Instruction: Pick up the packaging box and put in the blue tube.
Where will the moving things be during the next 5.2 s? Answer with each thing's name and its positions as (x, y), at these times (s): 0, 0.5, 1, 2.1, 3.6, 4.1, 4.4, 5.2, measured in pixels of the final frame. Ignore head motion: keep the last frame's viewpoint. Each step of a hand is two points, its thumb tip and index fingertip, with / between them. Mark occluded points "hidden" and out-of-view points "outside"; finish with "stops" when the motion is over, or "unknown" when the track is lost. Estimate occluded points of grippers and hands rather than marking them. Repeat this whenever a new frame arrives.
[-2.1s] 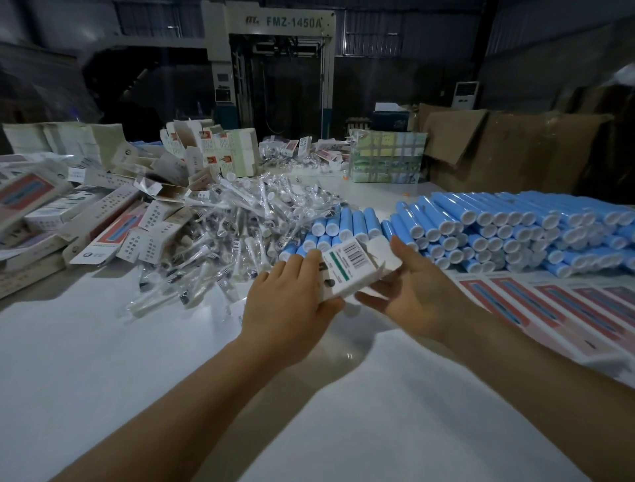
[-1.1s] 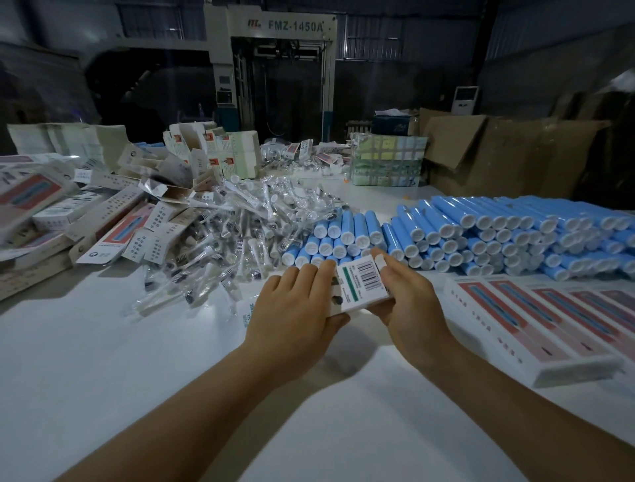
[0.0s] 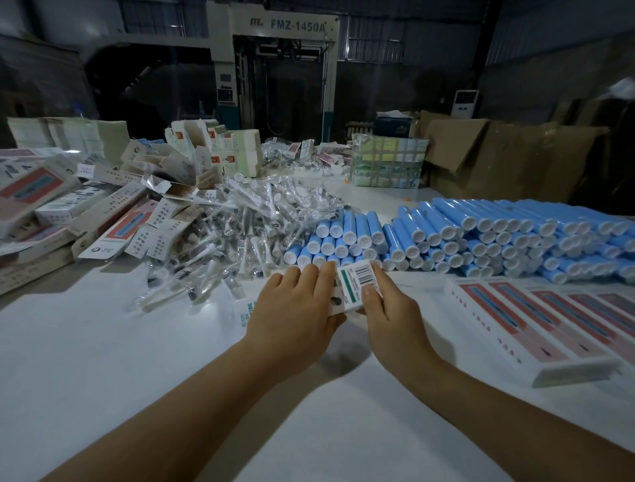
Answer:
white and pink packaging box: (313, 298) (321, 298) (329, 283) (451, 315) (494, 312) stops
white and pink packaging box: hidden hidden hidden hidden (190, 157) (193, 150) (187, 127) (296, 296)
left hand: (336, 322)/(318, 271) (358, 308)/(339, 252) (358, 289)/(335, 239) (301, 256)/(319, 266) (244, 196)/(248, 210) (204, 159)/(200, 156) (200, 121)/(183, 117) (353, 329)/(353, 268)
right hand: (363, 284)/(366, 255) (360, 278)/(366, 246) (387, 252)/(377, 234) (417, 305)/(416, 272) (327, 300)/(349, 316) (322, 295)/(347, 308) (324, 295)/(348, 309) (354, 281)/(337, 284)

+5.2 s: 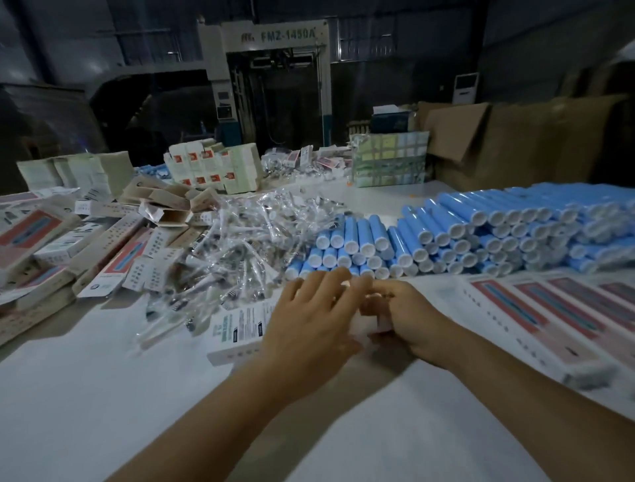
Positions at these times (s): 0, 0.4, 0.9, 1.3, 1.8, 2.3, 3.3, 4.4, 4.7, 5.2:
white and pink packaging box: (293, 323) (290, 336) (304, 341) (302, 340) (300, 334) (322, 357) (301, 347) (296, 327) (293, 331) (303, 336)
blue tube with white end: hidden hidden (385, 234) (393, 218) (394, 280) hidden hidden hidden hidden hidden
toothbrush head in clear wrapper: (318, 302) (318, 302) (318, 302) (318, 302) (318, 302) (318, 302) (395, 276) (390, 313) (367, 310) hidden
left hand: (361, 350)/(355, 283) (363, 340)/(333, 282) (378, 344)/(346, 310) (382, 348)/(341, 304) (368, 324)/(330, 281) (405, 364)/(357, 309) (377, 345)/(340, 298) (362, 315)/(322, 277) (363, 313)/(322, 278) (374, 326)/(335, 275)
right hand: (358, 296)/(340, 301) (383, 258)/(375, 272) (369, 222)/(381, 227) (388, 209)/(421, 167) (399, 274)/(415, 244) (389, 241)/(385, 273) (405, 282)/(402, 286) (418, 292)/(402, 284) (386, 309)/(375, 286) (379, 311)/(389, 267)

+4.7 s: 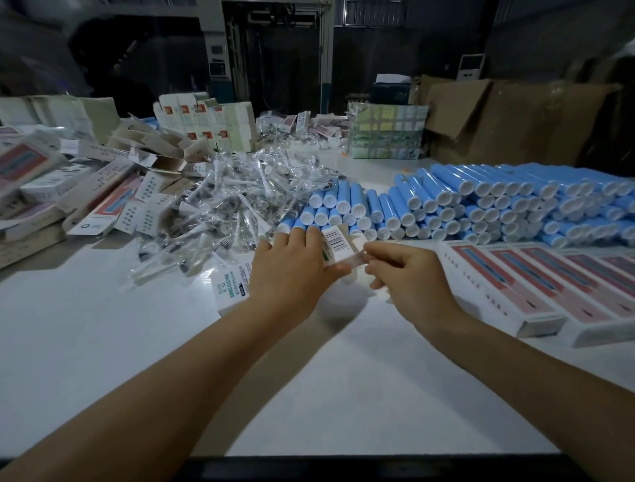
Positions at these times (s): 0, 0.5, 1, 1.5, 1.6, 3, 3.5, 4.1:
white and pink packaging box: (285, 270) (293, 276) (302, 285) (299, 266) (306, 271) (313, 274) (311, 283) (299, 281)
left hand: (350, 261)/(313, 230) (359, 274)/(327, 228) (370, 283)/(334, 239) (362, 257)/(323, 220) (364, 263)/(330, 224) (377, 273)/(335, 232) (382, 286)/(337, 249) (368, 279)/(329, 242)
right hand: (372, 260)/(363, 239) (365, 261)/(378, 223) (369, 260)/(356, 259) (382, 226)/(393, 225) (372, 233)/(348, 243) (382, 247)/(363, 241) (377, 260)/(356, 253) (360, 260)/(354, 246)

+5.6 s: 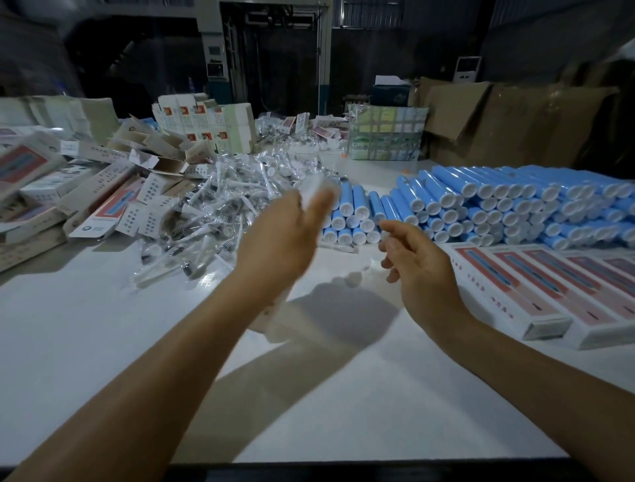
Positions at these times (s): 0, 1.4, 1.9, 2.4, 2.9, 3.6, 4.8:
white and pink packaging box: (293, 248) (525, 279) (473, 256) stops
white and pink packaging box: hidden hidden hidden hidden (161, 204) (253, 176) (308, 261)
left hand: (337, 185)/(328, 203) (339, 260)/(347, 283) (349, 267)/(340, 288) (175, 169)/(182, 173) (181, 186)/(170, 193) (184, 166)/(185, 168) (346, 275)/(328, 223)
right hand: (388, 236)/(380, 221) (440, 243)/(447, 256) (338, 279)/(353, 288) (341, 276)/(360, 290) (333, 274)/(353, 286) (357, 233)/(349, 261) (377, 236)/(369, 245)

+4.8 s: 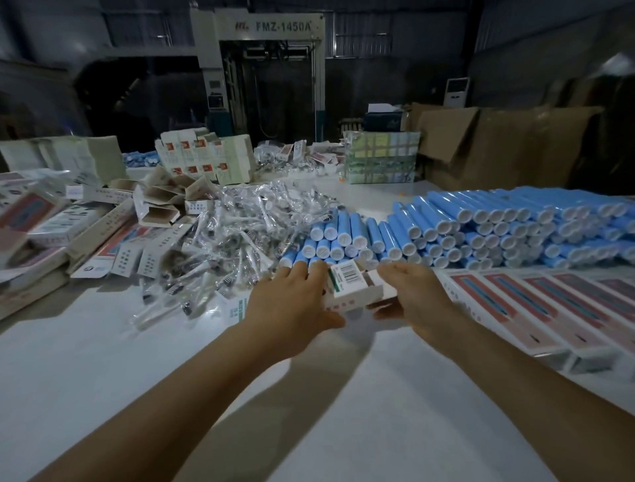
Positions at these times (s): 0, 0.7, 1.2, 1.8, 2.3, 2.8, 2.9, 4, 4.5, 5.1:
white and pink packaging box: (308, 296) (314, 306) (306, 297) (311, 310) (313, 316) (314, 322) (311, 321) (304, 302) (306, 310) (317, 323)
blue tube with white end: (393, 238) (363, 231) (438, 241) hidden hidden hidden hidden hidden hidden hidden
toothbrush head in clear wrapper: (232, 302) (232, 302) (232, 302) (232, 302) (263, 266) (297, 228) (361, 219) (378, 289) hidden hidden
right hand: (375, 268)/(368, 277) (351, 226)/(353, 223) (437, 235)/(498, 198) (420, 251)/(404, 255) (229, 290)/(223, 290) (292, 213)/(280, 175) (362, 209)/(360, 185) (390, 276)/(379, 294) (375, 293)/(381, 258) (374, 295)/(366, 296)

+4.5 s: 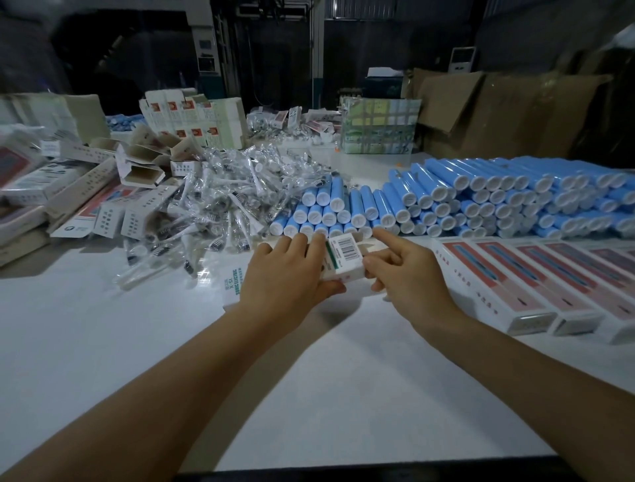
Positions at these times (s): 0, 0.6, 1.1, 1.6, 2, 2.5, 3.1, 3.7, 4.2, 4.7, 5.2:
white and pink packaging box: (296, 272) (306, 285) (315, 270) (314, 278) (310, 278) (311, 276) (311, 275) (306, 275) (296, 234) (322, 270) (475, 285)
left hand: (346, 279)/(320, 223) (355, 286)/(330, 231) (365, 276)/(334, 219) (368, 286)/(330, 243) (364, 283)/(325, 234) (355, 293)/(322, 238) (374, 279)/(328, 231) (363, 278)/(319, 241) (292, 163)/(314, 196) (293, 215)/(330, 236) (300, 226)/(321, 244)
right hand: (365, 256)/(373, 221) (365, 258)/(357, 258) (380, 221)/(348, 234) (366, 247)/(363, 229) (379, 233)/(348, 238) (377, 243)/(358, 228) (367, 247)/(356, 230) (358, 244)/(364, 213) (388, 230)/(388, 197) (312, 271)/(323, 218) (449, 281)/(463, 253)

